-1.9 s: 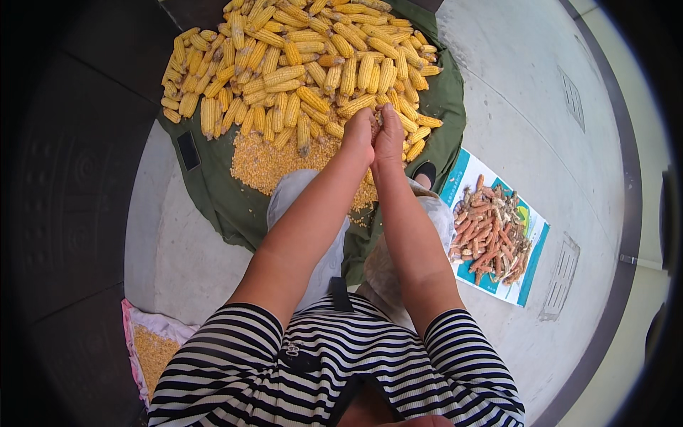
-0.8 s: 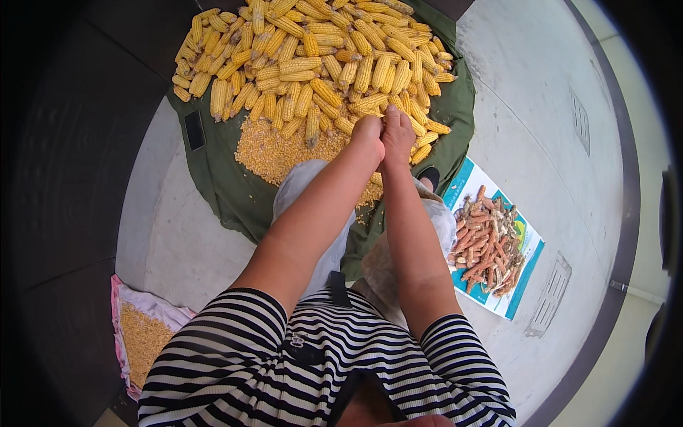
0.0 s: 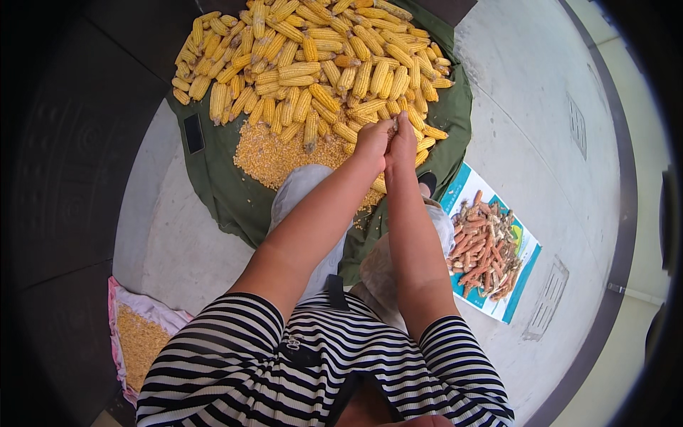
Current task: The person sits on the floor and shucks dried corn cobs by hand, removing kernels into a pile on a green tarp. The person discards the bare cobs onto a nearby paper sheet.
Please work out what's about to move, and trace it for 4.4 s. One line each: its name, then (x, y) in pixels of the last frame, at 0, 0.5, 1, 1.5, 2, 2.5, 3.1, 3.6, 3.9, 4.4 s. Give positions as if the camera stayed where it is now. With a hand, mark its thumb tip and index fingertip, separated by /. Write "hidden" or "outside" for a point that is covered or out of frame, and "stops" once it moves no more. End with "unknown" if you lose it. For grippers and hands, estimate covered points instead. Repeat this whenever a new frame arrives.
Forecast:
partly shelled reddish corn cob: (393, 128) (390, 130) (393, 128) (390, 131) (396, 136) (399, 126) (403, 126) (403, 120) stops
left hand: (389, 120)/(394, 123) (383, 119)/(391, 120) (389, 118)/(391, 123) (389, 123)/(393, 121) (389, 105)/(390, 108) (390, 120)/(393, 132) (398, 129)/(395, 141) (391, 121)/(395, 129) (393, 122)/(395, 132) (393, 124)/(391, 128)
right hand: (406, 113)/(393, 114) (406, 112)/(393, 113) (409, 112)/(397, 114) (413, 112)/(401, 113) (434, 121)/(422, 116) (407, 118)/(415, 105) (419, 118)/(410, 112) (399, 118)/(410, 104) (402, 119)/(409, 105) (407, 119)/(409, 105)

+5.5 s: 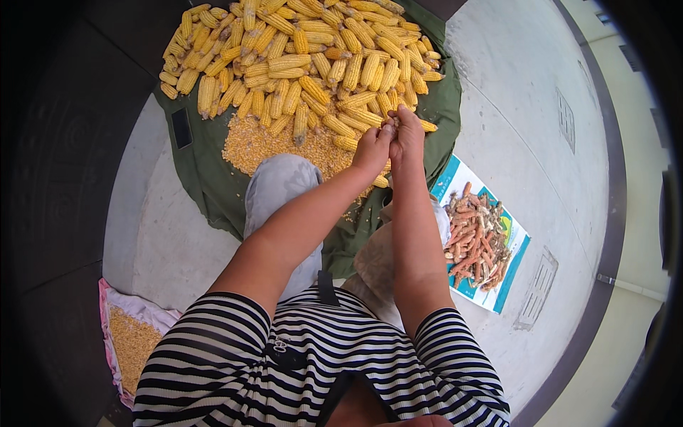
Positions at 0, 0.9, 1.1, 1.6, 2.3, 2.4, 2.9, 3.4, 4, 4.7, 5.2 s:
left hand: (389, 124)/(390, 138) (383, 116)/(393, 140) (381, 111)/(392, 140) (384, 110)/(394, 136) (383, 114)/(390, 134) (381, 115)/(389, 134) (380, 114)/(387, 135) (381, 118)/(385, 142) stops
right hand: (407, 108)/(399, 108) (397, 114)/(401, 105) (404, 117)/(402, 101) (405, 116)/(402, 104) (400, 120)/(400, 104) (399, 120)/(399, 105) (397, 120)/(396, 107) (397, 123)/(393, 109) (389, 121)/(389, 112) (394, 118)/(387, 112) (400, 119)/(391, 112)

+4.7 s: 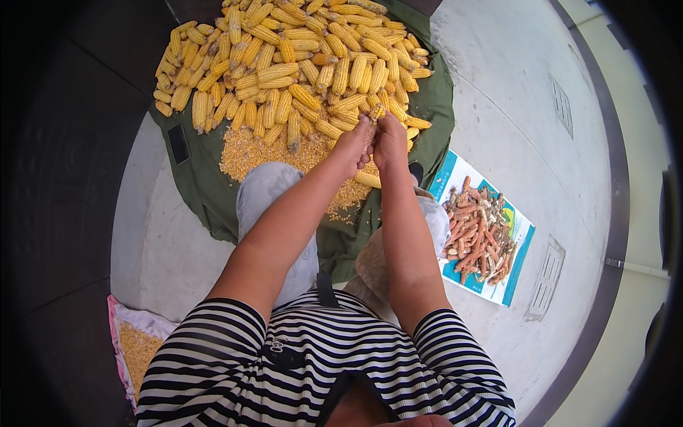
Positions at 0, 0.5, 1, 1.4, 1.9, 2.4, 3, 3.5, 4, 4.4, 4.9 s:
partly shelled reddish corn cob: (375, 121) (379, 123) (381, 124) (379, 125) (374, 131) stops
right hand: (381, 117)/(374, 112) (388, 118)/(379, 112) (390, 119)/(383, 113) (388, 119)/(381, 111) (389, 117)/(381, 111) (388, 120)/(381, 110) (386, 110)/(378, 105) (389, 113)/(380, 104) (386, 117)/(380, 104) (396, 116)/(385, 102) (393, 121)/(381, 108)

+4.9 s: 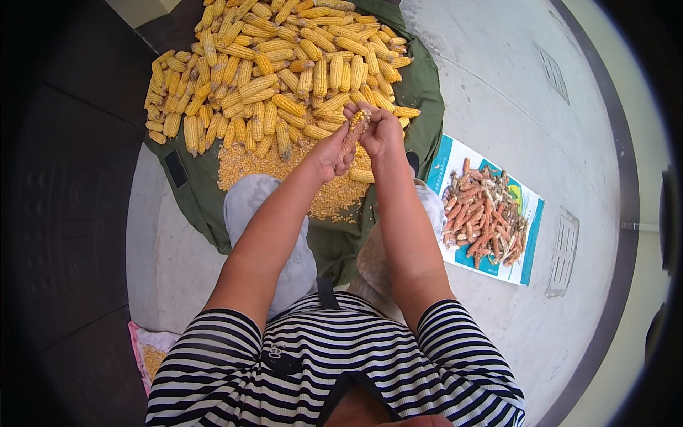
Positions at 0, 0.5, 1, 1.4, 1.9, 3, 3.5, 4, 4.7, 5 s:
partly shelled reddish corn cob: (354, 131) (354, 128) (349, 122) (349, 119) (351, 121) (355, 128) (346, 122) (346, 121) (343, 120) (344, 128)
left hand: (345, 121)/(354, 141) (345, 119)/(352, 142) (343, 119)/(347, 143) (340, 117)/(344, 145) (344, 121)/(343, 144) (348, 126)/(342, 148) (339, 117)/(343, 145) (340, 119)/(341, 145) (337, 119)/(340, 146) (336, 120)/(347, 141)
right hand: (371, 113)/(358, 103) (369, 116)/(360, 102) (358, 113)/(352, 111) (359, 112)/(352, 103) (362, 110)/(353, 102) (364, 120)/(356, 112) (354, 117)/(350, 106) (352, 117)/(348, 103) (352, 115)/(351, 104) (358, 112)/(351, 102)

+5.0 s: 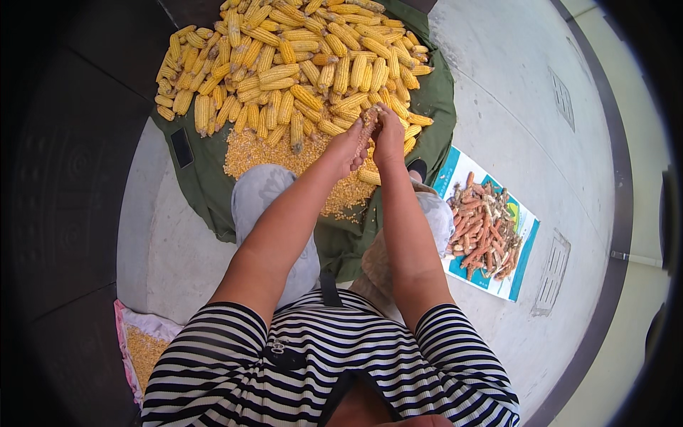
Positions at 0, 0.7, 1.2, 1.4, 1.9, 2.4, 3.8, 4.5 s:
partly shelled reddish corn cob: (366, 128) (368, 118) (368, 118) (369, 119) (373, 122) (370, 130) hidden (432, 220)
left hand: (359, 119)/(367, 142) (369, 124)/(352, 126) (369, 125)/(357, 127) (369, 125)/(359, 129) (373, 130)/(362, 135) (370, 133)/(360, 143) (359, 161)/(359, 152) (340, 181)/(342, 173)
right hand: (382, 114)/(376, 104) (382, 121)/(383, 106) (386, 118)/(385, 107) (386, 117)/(384, 107) (387, 116)/(387, 106) (381, 121)/(381, 115) (409, 311)/(411, 312) (399, 303)/(403, 295)

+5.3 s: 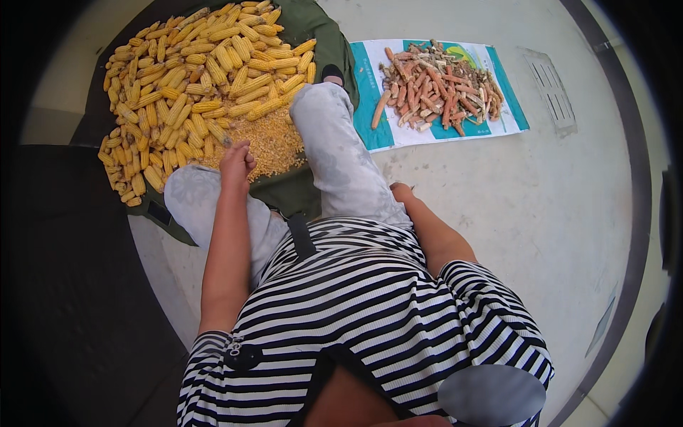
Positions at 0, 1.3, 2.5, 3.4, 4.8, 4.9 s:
partly shelled reddish corn cob: (380, 109) (380, 109) (380, 74) hidden hidden hidden
left hand: (246, 149)/(247, 143) (283, 189)/(284, 190) (287, 188)/(289, 190) (230, 138)/(229, 131) (230, 144)/(220, 154) (226, 145)/(215, 155)
right hand: (384, 194)/(387, 190) (406, 140)/(409, 138) (369, 76)/(368, 75) (316, 79)/(314, 80) (313, 79)/(308, 73) (313, 79)/(308, 72)

